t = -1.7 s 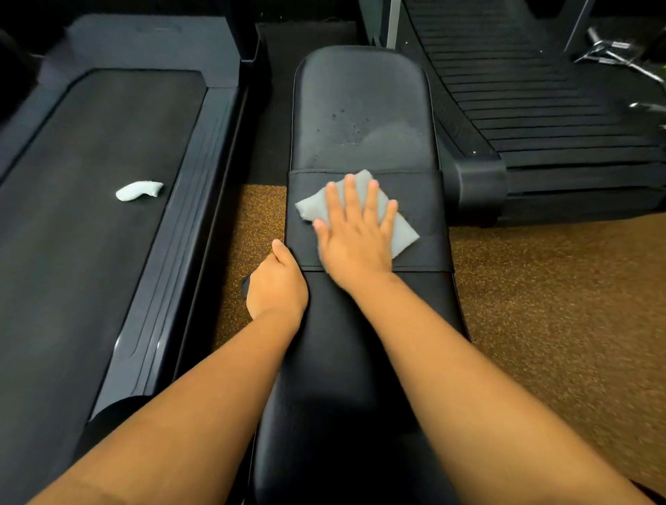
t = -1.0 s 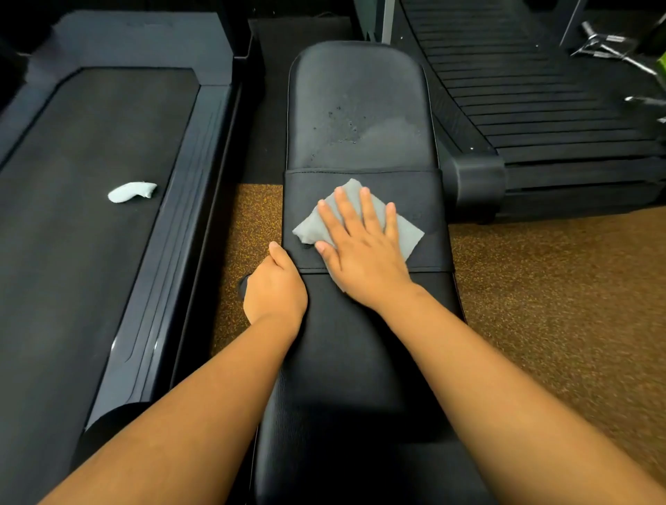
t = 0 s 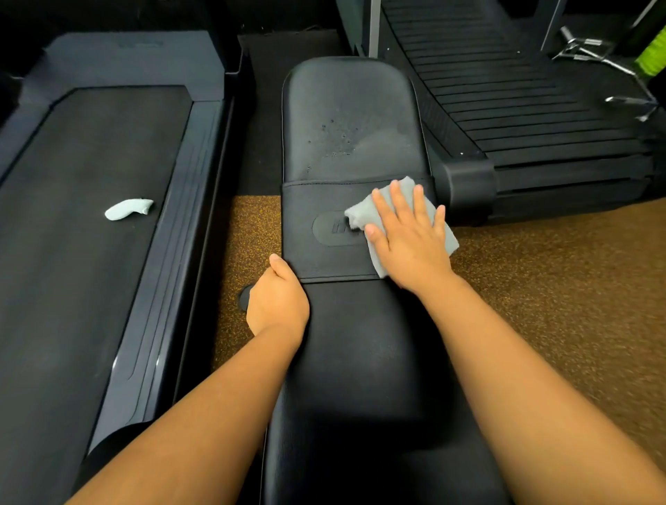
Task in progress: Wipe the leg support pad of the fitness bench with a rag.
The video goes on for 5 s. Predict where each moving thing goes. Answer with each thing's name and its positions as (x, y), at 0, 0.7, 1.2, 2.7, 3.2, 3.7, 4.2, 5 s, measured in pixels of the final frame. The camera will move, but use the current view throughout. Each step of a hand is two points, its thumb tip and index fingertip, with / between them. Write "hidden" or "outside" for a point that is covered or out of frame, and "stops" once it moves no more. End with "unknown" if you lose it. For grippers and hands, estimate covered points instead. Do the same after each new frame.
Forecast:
gray cleaning rag: (402, 226) (402, 226) (389, 208) (391, 130) (385, 91) (379, 134) (373, 77) (381, 110)
left hand: (271, 256)/(286, 270) (272, 253)/(281, 267) (291, 176)/(279, 196) (286, 179)/(285, 198) stops
right hand: (373, 223)/(379, 191) (371, 226)/(379, 191) (355, 206)/(361, 174) (363, 128)/(371, 100) (359, 86)/(371, 62) (350, 139)/(357, 104) (346, 68)/(362, 49) (356, 111)/(357, 84)

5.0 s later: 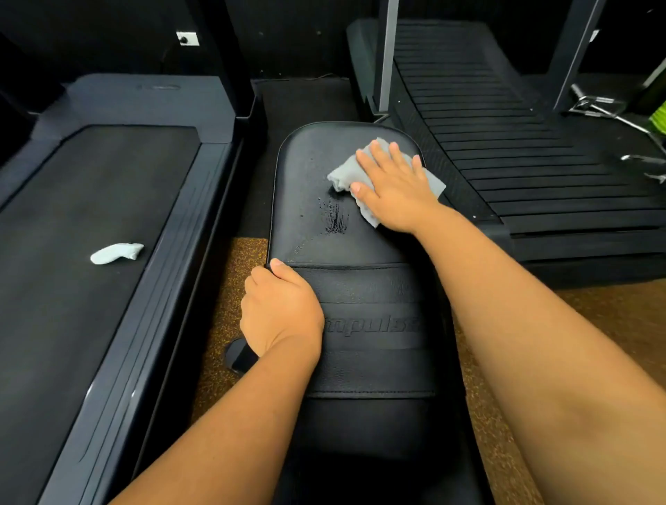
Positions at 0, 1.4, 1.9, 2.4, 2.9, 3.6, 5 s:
gray cleaning rag: (386, 182) (333, 180) (384, 187) (379, 217) (339, 202) (308, 202) (283, 194)
left hand: (272, 261)/(271, 279) (271, 261)/(272, 280) (271, 262)/(270, 279) (270, 262)/(268, 278) (271, 262)/(270, 279) (271, 262)/(272, 276) (273, 276)/(277, 308)
right hand: (358, 183)/(361, 152) (301, 182)/(310, 149) (355, 183)/(366, 154) (351, 220)/(352, 186) (308, 195)/(313, 170) (274, 210)/(277, 173) (254, 208)/(271, 212)

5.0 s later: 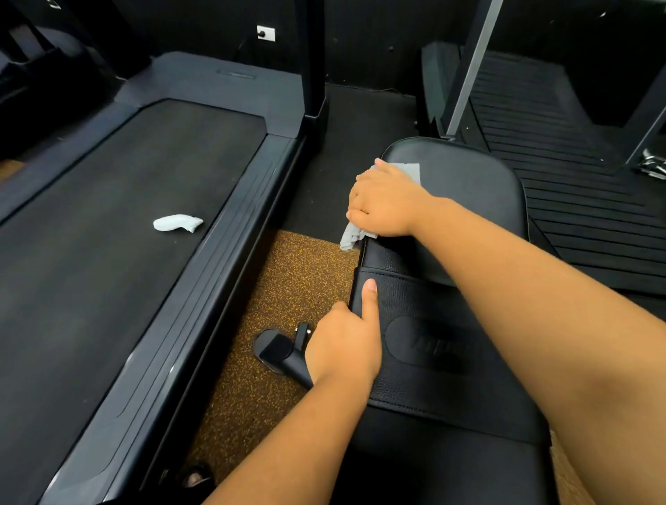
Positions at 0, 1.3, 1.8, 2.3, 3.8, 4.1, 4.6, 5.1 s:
gray cleaning rag: (379, 200) (380, 227) (393, 208) (406, 163) (436, 148) (440, 151) (436, 152) (491, 171)
left hand: (373, 280)/(356, 311) (373, 282)/(356, 311) (373, 280)/(356, 311) (372, 281)/(355, 310) (384, 199)/(373, 214) stops
right hand: (349, 208)/(359, 216) (349, 248)/(360, 251) (362, 214)/(354, 215) (373, 160)/(370, 160) (412, 132)/(414, 140) (421, 136)/(420, 136) (411, 140)/(410, 140) (479, 150)/(484, 156)

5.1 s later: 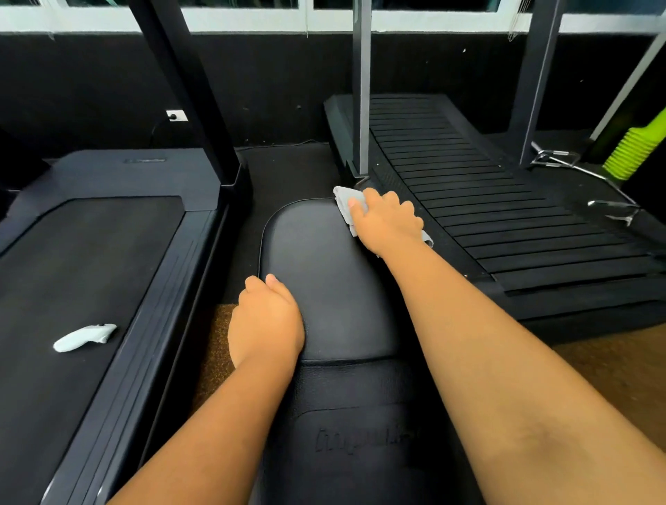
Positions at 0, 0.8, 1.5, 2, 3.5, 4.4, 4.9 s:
gray cleaning rag: (377, 217) (393, 225) (353, 282) (367, 307) (283, 296) (359, 302) (299, 316)
left hand: (268, 275)/(264, 293) (266, 276)/(262, 293) (266, 275)/(261, 293) (235, 405)/(244, 409) (236, 400)/(253, 404) stops
right hand: (357, 202)/(368, 203) (380, 208)/(403, 212) (320, 290)/(325, 252) (332, 315)/(338, 272) (245, 317)/(239, 282) (327, 311)/(326, 272) (261, 332)/(260, 289)

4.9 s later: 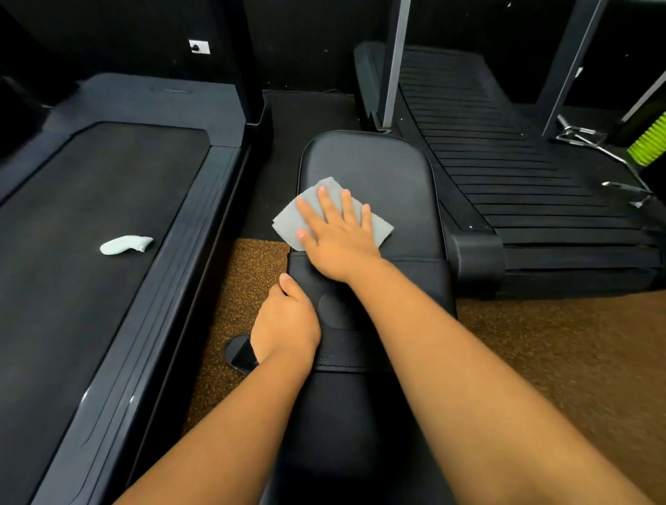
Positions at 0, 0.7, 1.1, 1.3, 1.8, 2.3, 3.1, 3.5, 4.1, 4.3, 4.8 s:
gray cleaning rag: (332, 222) (348, 248) (391, 262) (393, 290) (387, 310) (378, 311) (379, 361) (353, 391) (322, 413) (307, 492) outside
left hand: (282, 273)/(288, 288) (281, 277)/(288, 286) (279, 274)/(288, 289) (280, 275)/(288, 288) (280, 275)/(285, 290) (286, 275)/(291, 290) (285, 335)/(286, 337) (285, 340)/(286, 345) (276, 352)/(283, 375) (269, 357)/(285, 368) (252, 391)/(270, 400)
right hand: (302, 230)/(302, 198) (323, 257)/(316, 224) (362, 272)/(365, 237) (371, 306)/(366, 268) (358, 330)/(356, 288) (346, 325)/(348, 285) (356, 387)/(345, 339) (317, 424)/(314, 370) (284, 451)/(285, 392) outside/(259, 486) outside/(242, 500)

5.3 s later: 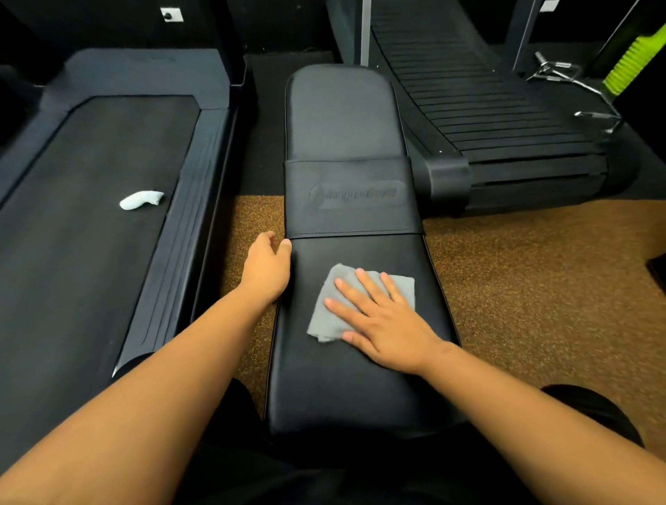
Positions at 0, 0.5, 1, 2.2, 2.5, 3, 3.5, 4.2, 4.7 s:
gray cleaning rag: (361, 304) (382, 246) (383, 150) (334, 71) (362, 77) (362, 77) (390, 95) (369, 75) (338, 71)
left hand: (286, 240)/(271, 232) (327, 222)/(308, 199) (331, 141)/(310, 122) (330, 148)/(307, 127) stops
right hand: (345, 331)/(332, 298) (354, 263)/(357, 233) (367, 158)/(378, 136) (318, 63)/(326, 72) (348, 61)/(356, 74) (356, 70)/(363, 67) (384, 87)/(395, 103) (363, 62)/(374, 75) (321, 73)/(325, 68)

